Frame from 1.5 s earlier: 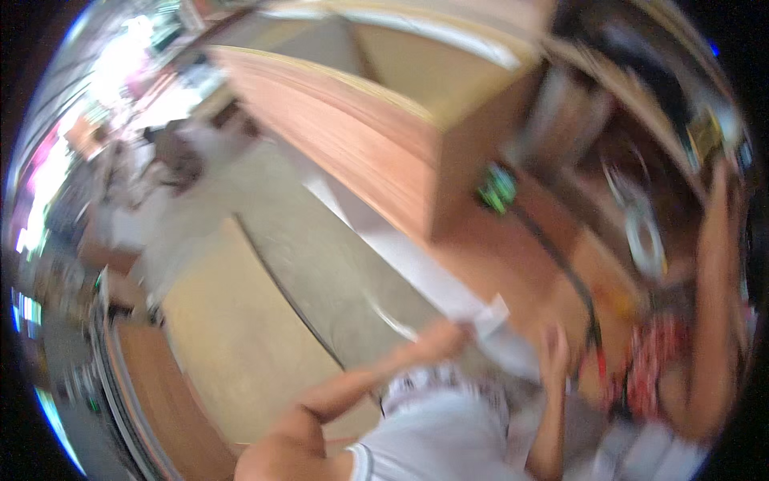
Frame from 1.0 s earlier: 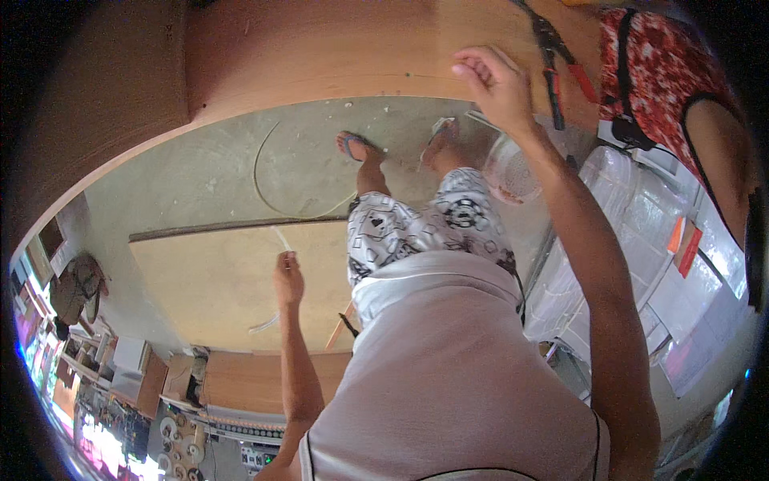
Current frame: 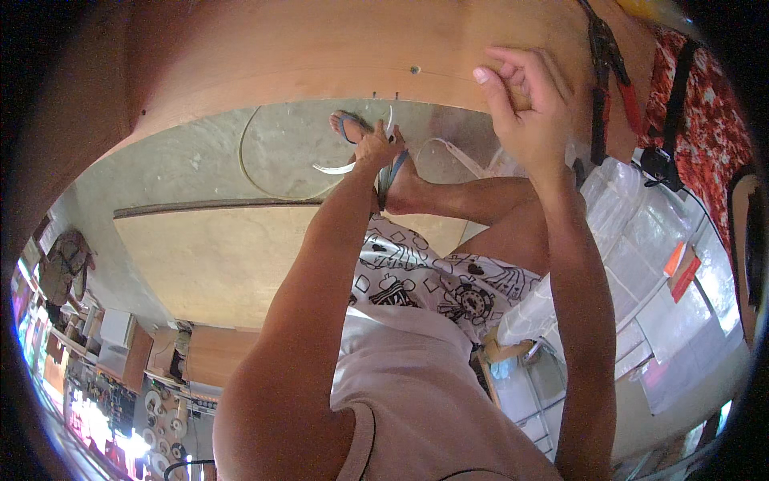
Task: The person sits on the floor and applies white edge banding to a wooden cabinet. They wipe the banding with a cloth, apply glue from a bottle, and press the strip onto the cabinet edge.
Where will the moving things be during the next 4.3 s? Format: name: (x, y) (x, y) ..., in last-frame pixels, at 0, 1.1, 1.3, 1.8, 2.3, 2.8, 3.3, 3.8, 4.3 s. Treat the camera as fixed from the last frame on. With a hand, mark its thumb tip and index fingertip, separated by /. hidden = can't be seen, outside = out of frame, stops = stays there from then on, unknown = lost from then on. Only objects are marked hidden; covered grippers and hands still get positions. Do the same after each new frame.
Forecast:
bunch of short white edge banding strips: (370, 156) (308, 129) (314, 126) (358, 148) (251, 170) (286, 201) (331, 286) (396, 283) (392, 244)
white plastic stool: (487, 166) (487, 166) (487, 166) (487, 166) (487, 166) (487, 166) (487, 166) (476, 196) (488, 200)
left hand: (401, 137)/(379, 125) (318, 120)/(318, 128) (331, 133)/(320, 129) (385, 123)/(370, 123) (259, 151)/(259, 161) (297, 186)/(295, 188) (338, 270)/(340, 279) (409, 274)/(405, 275) (397, 235)/(399, 241)
right hand: (477, 67)/(493, 56) (471, 61)/(485, 43) (466, 68)/(480, 48) (488, 68)/(502, 50) (483, 68)/(500, 49) (484, 77)/(499, 54) (354, 189)/(352, 180) (442, 192)/(452, 178) (451, 200)/(459, 191)

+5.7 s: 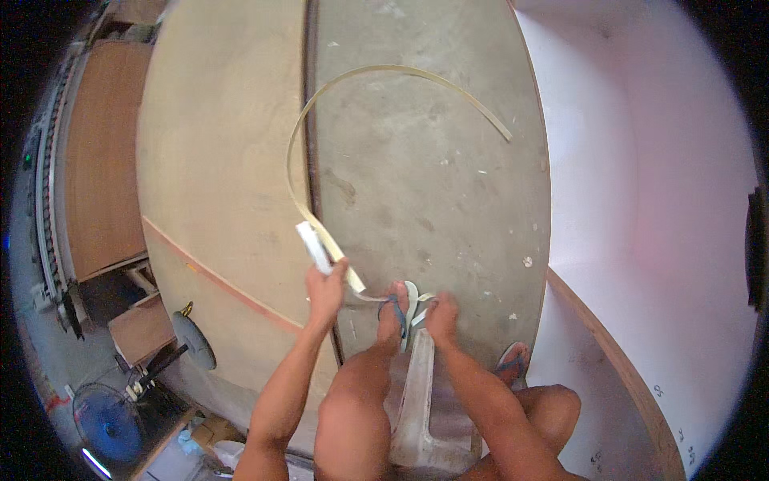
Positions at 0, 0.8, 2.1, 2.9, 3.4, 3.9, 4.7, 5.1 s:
bunch of short white edge banding strips: (318, 253) (215, 310) (183, 358) (289, 423) (300, 412) (368, 375) (454, 334) (457, 327)
long curved beige edge banding strip: (330, 84) (181, 240) (195, 254) stops
short curled white banding scrap: (423, 307) (525, 315) (257, 303) stops
left hand: (342, 260)/(340, 266) (216, 301)/(226, 305) (194, 353)/(200, 345) (328, 421)/(316, 404) (338, 414)/(321, 399) (417, 389)/(419, 378) (487, 333)/(480, 327) (482, 329)/(483, 336)
right hand: (433, 301)/(437, 298) (463, 367)/(466, 349) outside/(301, 474) (511, 435)/(509, 422) (480, 308)/(496, 295) (486, 343)/(486, 325) (520, 331)/(522, 320) (514, 346)/(516, 330)

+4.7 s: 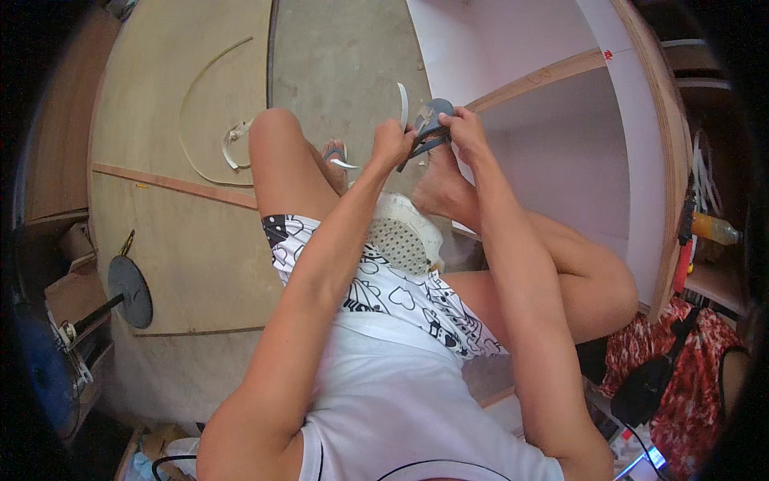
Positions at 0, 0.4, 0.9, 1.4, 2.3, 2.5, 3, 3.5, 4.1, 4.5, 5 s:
bunch of short white edge banding strips: (390, 142) (392, 115) (373, 88) (418, 124) (406, 103) (407, 104) (423, 124) (425, 116) (412, 115) (422, 132) (406, 122)
left hand: (416, 132)/(410, 134) (410, 114)/(412, 119) (394, 88)/(394, 77) (433, 136)/(422, 141) (423, 111)/(423, 117) (428, 115)/(428, 117) (453, 111)/(449, 108) (435, 106)/(432, 108) (451, 127)/(434, 122) (445, 114)/(438, 116) (421, 108)/(424, 107)
right hand: (439, 115)/(440, 114) (437, 122)/(437, 118) (444, 123)/(446, 115) (462, 125)/(460, 123) (449, 102)/(454, 110) (446, 100)/(450, 111) (456, 81)/(462, 82) (441, 106)/(442, 99) (410, 100)/(416, 102) (437, 68)/(442, 68) (464, 102)/(469, 105)

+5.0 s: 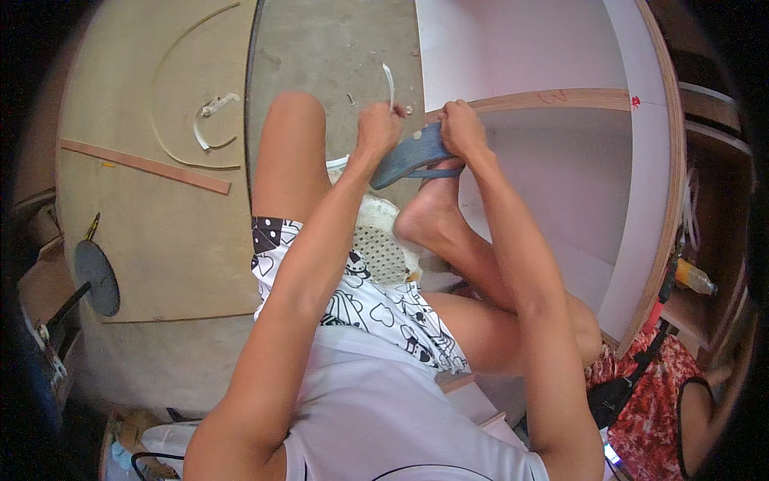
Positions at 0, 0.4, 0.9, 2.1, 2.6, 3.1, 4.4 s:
bunch of short white edge banding strips: (379, 130) (392, 118) (392, 144) (379, 91) (380, 87) (384, 91) (331, 66)
left hand: (396, 116)/(399, 115) (411, 127)/(413, 134) (412, 129)/(408, 128) (405, 95)/(407, 85) (421, 91)/(421, 89) (426, 90)/(429, 93) (373, 41)/(373, 40)
right hand: (441, 113)/(445, 115) (441, 112)/(444, 113) (431, 119)/(435, 118) (423, 92)/(421, 85) (424, 91)/(427, 79) (426, 101)/(436, 98) outside

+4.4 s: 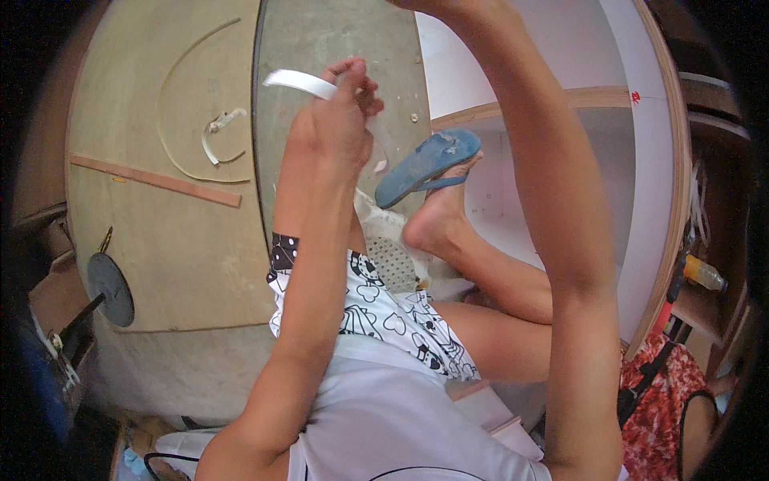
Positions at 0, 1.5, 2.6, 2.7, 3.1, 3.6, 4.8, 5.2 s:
bunch of short white edge banding strips: (322, 90) (185, 154) (334, 131) (337, 129) (226, 95) (241, 119) (658, 357) (631, 331)
small crumpled tape wad: (415, 117) (415, 117) (415, 117) (419, 118) (318, 86) hidden hidden hidden
left hand: (359, 62)/(359, 61) (216, 122)/(216, 118) (364, 130)/(360, 115) (364, 129)/(360, 118) (249, 78)/(240, 87) (258, 144)/(258, 157) (645, 353)/(638, 341) (599, 320)/(614, 288)
right hand: outside (412, 58)/(434, 67) (418, 138)/(422, 137) (418, 134)/(422, 132) (316, 104)/(324, 95) (251, 146)/(249, 117) (678, 338)/(703, 307) (667, 322)/(689, 271)

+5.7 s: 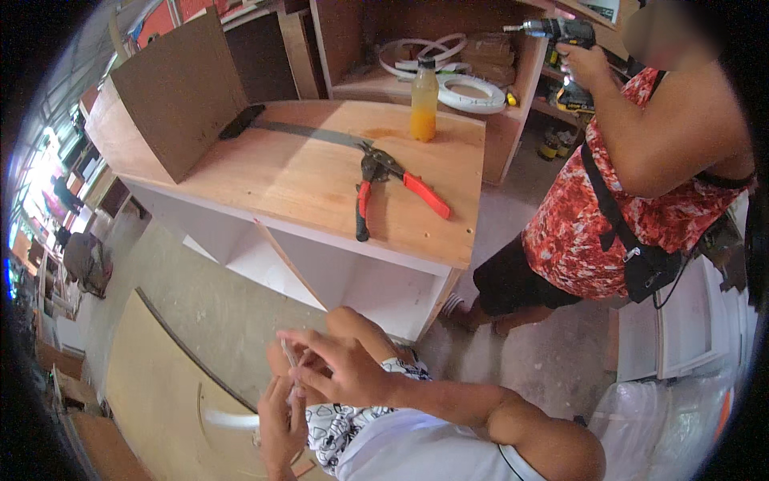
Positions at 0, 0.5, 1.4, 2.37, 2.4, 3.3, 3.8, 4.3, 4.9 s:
bunch of short white edge banding strips: (286, 397) (273, 377) (245, 206) (283, 178) (275, 180) (271, 159) (256, 158) hidden hidden
single white edge banding strip: hidden hidden hidden hidden hidden hidden (215, 106) (294, 339) (317, 349)
white cloth rag: hidden hidden hidden (483, 15) (468, 15) (391, 335) (366, 330) (320, 332) (338, 308)
left hand: (301, 389)/(300, 380) (285, 373)/(290, 364) (316, 172)/(297, 163) (308, 163)/(307, 153) (309, 163)/(311, 152) (301, 154)/(286, 144) (240, 116)/(239, 103) (288, 346)/(296, 368) (300, 377)/(308, 381)
right hand: (297, 373)/(282, 329) (286, 368)/(261, 329) (458, 79)/(459, 75) (468, 3)/(470, 2) outside (408, 339)/(409, 330) (384, 330)/(378, 317) (350, 302)/(307, 308) (342, 288)/(333, 283)

